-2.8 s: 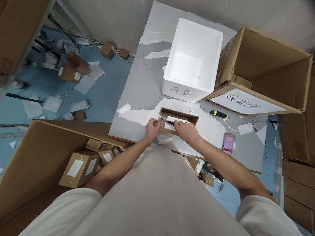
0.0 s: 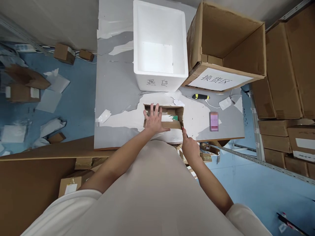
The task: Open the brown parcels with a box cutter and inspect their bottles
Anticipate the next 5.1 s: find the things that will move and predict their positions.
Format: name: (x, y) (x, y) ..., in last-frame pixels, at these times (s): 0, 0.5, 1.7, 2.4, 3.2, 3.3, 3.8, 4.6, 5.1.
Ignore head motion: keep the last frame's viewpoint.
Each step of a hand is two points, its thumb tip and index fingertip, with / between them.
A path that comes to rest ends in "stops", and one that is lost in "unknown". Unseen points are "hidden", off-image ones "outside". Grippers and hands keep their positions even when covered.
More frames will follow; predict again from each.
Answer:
red and black box cutter: (183, 129) (191, 128) (182, 127) (188, 116) (186, 122) (186, 122) (187, 120) stops
green and white product box: (174, 118) (174, 118) (163, 107) (152, 117) (156, 120) (157, 119) (158, 111) stops
strip of packing tape with white label: (167, 118) (164, 116) (161, 121) (163, 118) (162, 118) (163, 118) (160, 119) (165, 105) (170, 100)
left hand: (170, 129)/(162, 108) (158, 113)/(152, 100) (152, 106)/(149, 98) (139, 121)/(138, 123) (144, 127)/(139, 117) (144, 127)/(140, 117) (147, 123)/(140, 112) (143, 124)/(140, 110) (146, 119)/(138, 102)
right hand: (188, 141)/(185, 127) (188, 132)/(189, 128) (178, 129)/(178, 127) (186, 118)/(185, 116) (185, 125)/(186, 123) (185, 124)/(187, 122) (165, 121)/(157, 112) (172, 111)/(166, 106) (171, 105)/(167, 104)

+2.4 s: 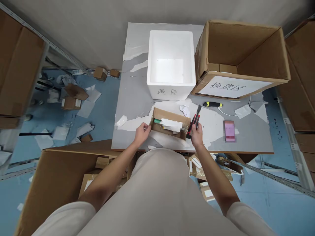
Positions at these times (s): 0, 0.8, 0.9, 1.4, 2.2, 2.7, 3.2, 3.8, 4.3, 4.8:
small brown cardboard parcel: (170, 124) (170, 124) (170, 124) (170, 123) (168, 122) (169, 119) (171, 121) (170, 119) (169, 117) (169, 116)
red and black box cutter: (194, 122) (195, 129) (195, 128) (191, 124) stops
green and white product box: (158, 121) (160, 122) (160, 121) (158, 113) (158, 113) (158, 113) (158, 113) (158, 113) (164, 117) (165, 119)
strip of packing tape with white label: (171, 124) (171, 124) (171, 124) (169, 125) (173, 111) (178, 107) (208, 115) hidden hidden hidden
left hand: (150, 126)/(148, 128) (153, 132)/(149, 122) (154, 132)/(150, 123) (156, 128)/(151, 117) (152, 129)/(151, 116) (155, 124)/(150, 109) (159, 114)/(160, 113) (157, 107)/(159, 108) (155, 112)/(154, 105) (162, 128)/(163, 126)
right hand: (194, 125)/(193, 123) (195, 133)/(197, 131) (196, 132)/(198, 129) (173, 127)/(165, 118) (180, 117)/(175, 112) (179, 111)/(176, 111) (202, 113)/(202, 114) (206, 127)/(212, 123) (171, 120)/(166, 117) (178, 121)/(176, 116)

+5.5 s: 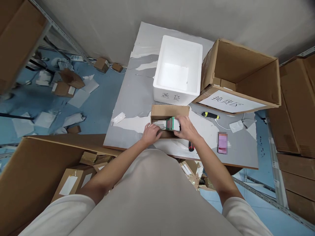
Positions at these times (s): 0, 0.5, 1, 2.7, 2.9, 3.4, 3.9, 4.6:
small brown cardboard parcel: (170, 122) (170, 121) (170, 107) (168, 111) stops
green and white product box: (171, 124) (170, 125) (184, 123) (166, 136) (168, 137) stops
left hand: (162, 133)/(161, 131) (161, 139)/(161, 138) (158, 123)/(158, 123) (162, 142)/(167, 132) (167, 145)/(167, 126) (171, 140)/(165, 122) (175, 145)/(175, 130) (167, 145)/(170, 128)
right hand: (175, 130)/(173, 118) (169, 131)/(167, 120) (188, 136)/(195, 120) unknown

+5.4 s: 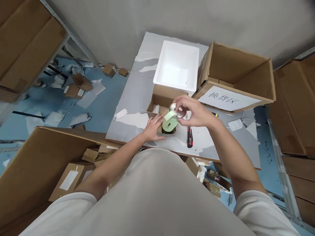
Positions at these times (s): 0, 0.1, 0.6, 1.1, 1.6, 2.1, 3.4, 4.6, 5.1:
green and white product box: (168, 129) (168, 128) (165, 116) (165, 116) (165, 116) (165, 116) (165, 116) (168, 131) (165, 130)
light green bottle with silver lid: (171, 119) (172, 115) (169, 121) (171, 119) (170, 114) (172, 113) (171, 127) (168, 131) (164, 130)
left hand: (166, 140)/(165, 120) (166, 140)/(163, 115) (161, 141)/(161, 128) (157, 134)/(163, 125) (153, 124)/(166, 126) (162, 130)/(162, 119) (149, 128)/(161, 127) (164, 130)/(165, 127) (159, 128)/(161, 126)
right hand: (179, 120)/(177, 112) (184, 110)/(186, 101) (182, 104)/(182, 99) (181, 104)/(183, 97) (185, 101)/(184, 95) (187, 100)/(187, 95) (182, 125)/(183, 106) (164, 140)/(164, 128) (167, 136)/(169, 124)

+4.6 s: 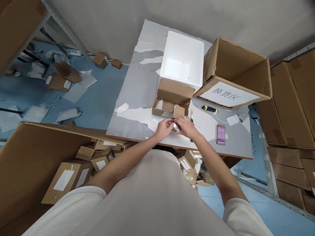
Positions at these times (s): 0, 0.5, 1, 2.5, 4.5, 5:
small brown cardboard parcel: (172, 100) (172, 100) (172, 100) (172, 100) (174, 99) (191, 110)
green and white product box: (177, 125) (173, 124) (175, 123) (174, 124) (241, 88) (241, 88)
left hand: (172, 124)/(172, 121) (167, 122)/(168, 121) (172, 131)/(174, 124) (175, 130)/(176, 117) (160, 113)/(154, 104) (172, 115)/(168, 109)
right hand: (173, 135)/(172, 122) (176, 130)/(178, 119) (180, 120)/(184, 112) (173, 135)/(170, 122) unknown

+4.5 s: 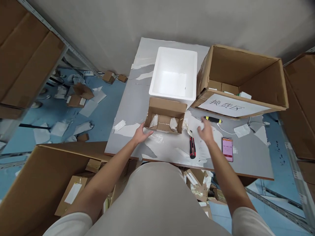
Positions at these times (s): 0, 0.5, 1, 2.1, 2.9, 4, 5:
small brown cardboard parcel: (165, 116) (180, 129) (224, 224) hidden hidden hidden hidden
crumpled white paper scrap: hidden hidden (196, 137) (193, 124) (217, 183) hidden hidden
left hand: (152, 132)/(147, 121) (161, 136)/(159, 129) (212, 204)/(218, 193) (183, 126)/(186, 116) (205, 183)/(209, 176) (183, 144)/(178, 123) (129, 154)/(125, 144)

